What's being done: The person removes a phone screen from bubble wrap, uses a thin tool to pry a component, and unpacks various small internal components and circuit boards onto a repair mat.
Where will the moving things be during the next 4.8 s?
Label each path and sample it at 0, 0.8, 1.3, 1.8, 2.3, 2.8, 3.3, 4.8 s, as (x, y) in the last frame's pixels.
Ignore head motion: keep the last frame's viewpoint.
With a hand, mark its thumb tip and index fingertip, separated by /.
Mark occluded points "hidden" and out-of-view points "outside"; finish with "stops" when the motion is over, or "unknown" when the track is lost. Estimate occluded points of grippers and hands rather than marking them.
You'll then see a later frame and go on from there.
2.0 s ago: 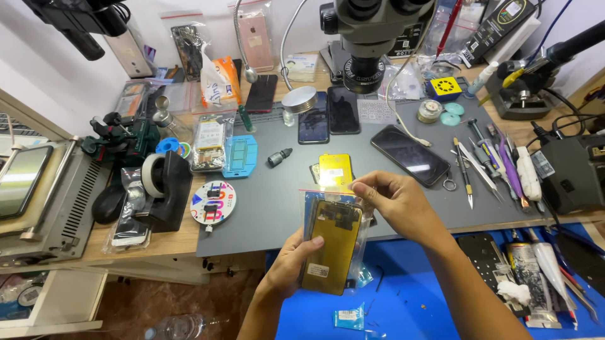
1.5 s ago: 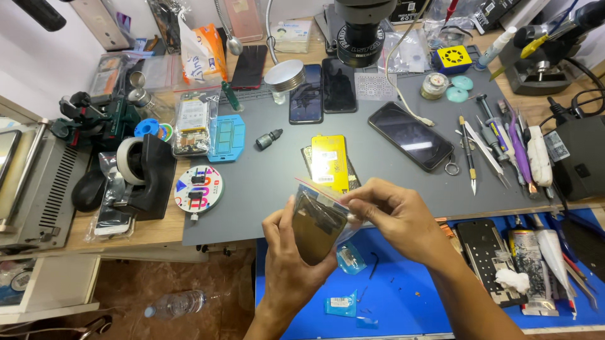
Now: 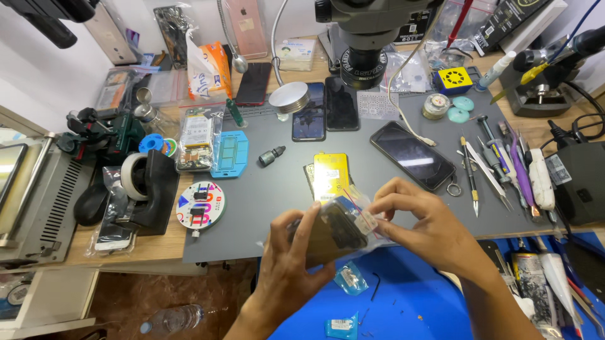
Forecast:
clear zip bag with red seal: (331, 231) (300, 182) (302, 182) (286, 175) (282, 191) (283, 192) (285, 202) (297, 178)
yellow-backed phone screen: (326, 234) (300, 185) (301, 185) (280, 179) (280, 183) (280, 188) (280, 192) (294, 184)
blue and white XT spare part packet: hidden hidden hidden hidden (280, 194) (283, 194) (292, 203) hidden
left hand: (331, 260)/(316, 208) (297, 212)/(288, 161) (298, 209)/(288, 159) (287, 204)/(273, 156) (269, 188)/(295, 180) (272, 189)/(297, 182) (291, 219)/(293, 169) (298, 207)/(281, 162)
right hand: (375, 227)/(365, 217) (324, 171)/(312, 179) (330, 173)/(319, 171) (315, 151)/(308, 153) (311, 167)/(313, 178) (313, 174)/(320, 180) (317, 169)/(308, 166) (352, 136)/(345, 141)

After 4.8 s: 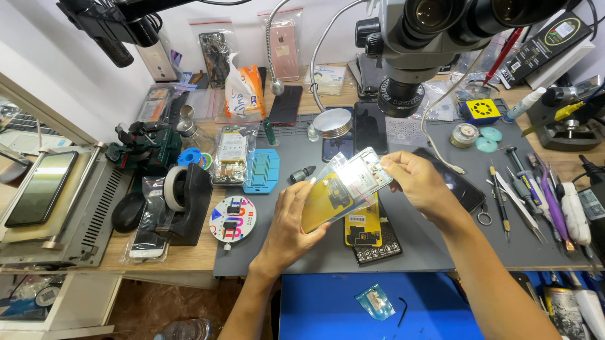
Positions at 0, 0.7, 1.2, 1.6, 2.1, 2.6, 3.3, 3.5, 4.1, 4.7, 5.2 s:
clear zip bag with red seal: (329, 196) (332, 198) (316, 196) (314, 204) (333, 229) (365, 283) (376, 303) (375, 300) (381, 292) (390, 261) (352, 251)
yellow-backed phone screen: (326, 202) (328, 202) (329, 195) hidden hidden hidden hidden hidden (387, 288) (390, 261) (362, 252)
phone chassis with battery: (359, 178) (414, 164) (442, 211) (438, 228) (432, 232) (455, 281) stops
blue and white XT spare part packet: hidden hidden (313, 194) (315, 201) (334, 227) (365, 283) hidden hidden hidden hidden hidden
left hand: (328, 225)/(315, 180) (328, 224)/(316, 180) (315, 208)/(305, 174) (290, 200)/(325, 181) (313, 224)/(346, 214) (339, 277)/(367, 263) (362, 305)/(385, 279) (360, 299)/(384, 275) (364, 303)/(379, 265) (380, 290)/(356, 251) (347, 276)/(330, 232)
right hand: (384, 159)/(376, 163) (464, 163)/(458, 166) (485, 236)/(487, 222) (470, 258)/(480, 239) (466, 253)/(473, 238) (422, 282)/(414, 292) (406, 296)/(403, 278) (406, 286)/(406, 279) (431, 257)/(413, 253) (431, 236)/(417, 218) (412, 238)/(387, 193)

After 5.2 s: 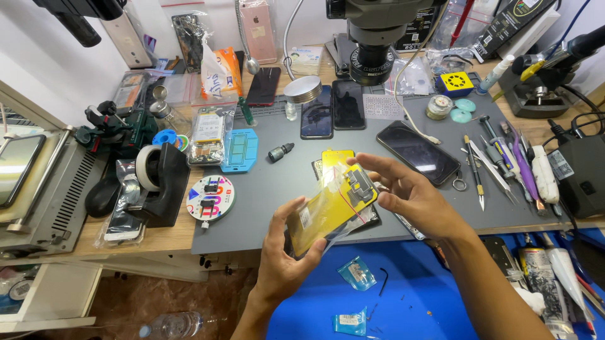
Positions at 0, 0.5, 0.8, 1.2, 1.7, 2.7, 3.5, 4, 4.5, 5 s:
clear zip bag with red seal: (326, 217) (327, 218) (338, 217) (324, 213) (269, 210) (318, 233) (339, 227) (336, 202) (319, 195) (314, 193)
yellow-backed phone screen: (331, 211) (329, 211) (350, 203) (400, 160) (392, 266) (351, 295) stops
light blue phone back cover: hidden hidden hidden (321, 209) (271, 188) (320, 223) (334, 223) (342, 197) (355, 185) (403, 165)
blue and white XT spare part packet: hidden hidden hidden hidden hidden hidden hidden hidden (305, 190) (317, 188)
black and orange flex cable: hidden hidden hidden hidden hidden hidden hidden hidden (320, 215) (335, 208)
left hand: (321, 242)/(304, 201) (323, 242)/(301, 205) (337, 245)/(311, 208) (328, 237)/(298, 200) (271, 218)/(241, 186) (306, 247)/(327, 226) (330, 251)/(311, 207) (273, 216)/(249, 180) (274, 207)/(290, 192) (273, 205)/(288, 194)
right hand: (380, 196)/(359, 158) (375, 194)/(373, 185) (383, 174)/(366, 174) (455, 146)/(440, 145) (436, 270)/(422, 257) (364, 244)/(372, 176) (370, 217)/(374, 220) (381, 179)/(374, 176) (390, 166)/(382, 169) (438, 167)/(434, 166)

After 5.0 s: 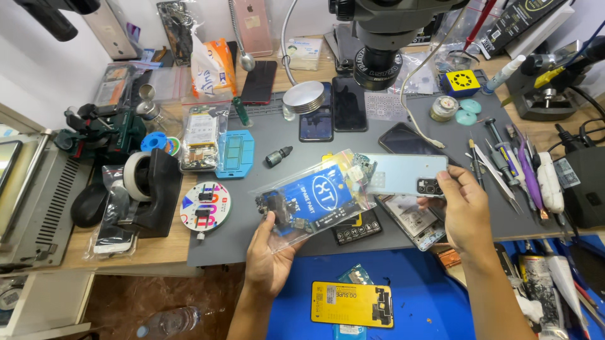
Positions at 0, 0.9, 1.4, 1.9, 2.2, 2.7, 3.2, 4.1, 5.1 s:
clear zip bag with red seal: (314, 201) (297, 197) (297, 196) (291, 192) (294, 197) (318, 208) (296, 201) (295, 190) (292, 198)
light blue phone back cover: (406, 175) (447, 181) (471, 177) (434, 204) (359, 298) (349, 318) stops
blue and white XT spare part packet: (317, 195) (302, 192) (302, 190) (294, 186) (297, 191) (322, 205) (302, 196) (301, 185) (298, 190)
teal phone motherboard: (364, 168) (397, 174) (392, 179) stops
black and orange flex cable: (336, 216) (323, 210) (323, 209) (317, 204) (323, 207) (342, 233) (312, 224) (299, 209) (302, 220)
left hand: (271, 214)/(286, 202) (257, 213)/(268, 196) (258, 212)/(268, 196) (240, 215)/(254, 193) (244, 215)/(266, 196) (268, 217)/(289, 205) (243, 213)/(257, 191) (278, 216)/(281, 211) (286, 217)/(280, 215)
right hand: (441, 174)/(437, 172) (489, 191)/(491, 187) (515, 188)/(520, 185) (476, 222)/(482, 185) (393, 296)/(386, 277) (394, 212)/(385, 195) (354, 183)/(338, 181) (324, 202)/(311, 178) (308, 219)/(303, 212)

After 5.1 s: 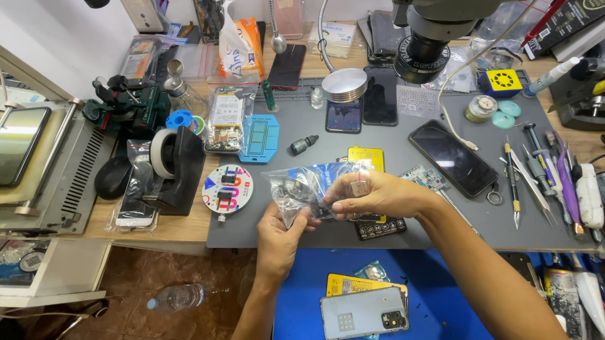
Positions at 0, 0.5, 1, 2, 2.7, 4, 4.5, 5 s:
clear zip bag with red seal: (317, 189) (305, 181) (290, 176) (291, 174) (292, 173) (290, 175) (285, 170) (278, 168)
blue and white XT spare part packet: (324, 181) (311, 177) (297, 171) (295, 169) (296, 169) (295, 169) (288, 166) (281, 161)
black and orange flex cable: (326, 212) (343, 189) (369, 181) (372, 177) (371, 176) (385, 166) (318, 184) (318, 184)
small charging circuit board: hidden hidden (386, 192) (375, 201) stops
left hand: (310, 207)/(303, 205) (285, 206)/(282, 190) (270, 203)/(266, 195) (266, 202)/(265, 196) (269, 202)/(264, 196) (268, 203)/(265, 185) (264, 202)/(257, 182) (260, 202)/(252, 182)
right hand: (333, 211)/(327, 204) (368, 168)/(355, 166) (394, 181)/(386, 176) (391, 172)/(394, 173) (370, 188)/(377, 175) (388, 166)/(381, 161) (337, 162)/(338, 155) (380, 201)/(376, 197)

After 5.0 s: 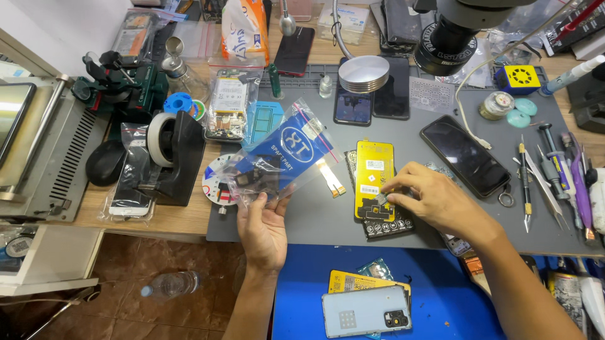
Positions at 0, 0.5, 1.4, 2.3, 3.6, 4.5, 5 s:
clear zip bag with red seal: (284, 159) (279, 157) (295, 167) (309, 192) (275, 172) (281, 166) (281, 166)
blue and white XT spare part packet: (287, 151) (285, 150) (301, 165) (358, 168) (382, 151) (304, 211) (299, 212)
small charging circuit board: (383, 197) (380, 196) (339, 192) (339, 192) (339, 192) hidden hidden
left hand: (264, 194)/(256, 172) (267, 195)/(255, 171) (271, 201)/(263, 181) (220, 194)/(273, 168) (254, 197)/(212, 182) (321, 211)/(306, 185) (317, 210)/(298, 187)
right hand: (390, 197)/(385, 192) (387, 199)/(384, 190) (354, 157)/(346, 143) (392, 151)/(390, 152) (422, 154)/(429, 132) (349, 213)/(348, 199) (345, 225)/(343, 220)

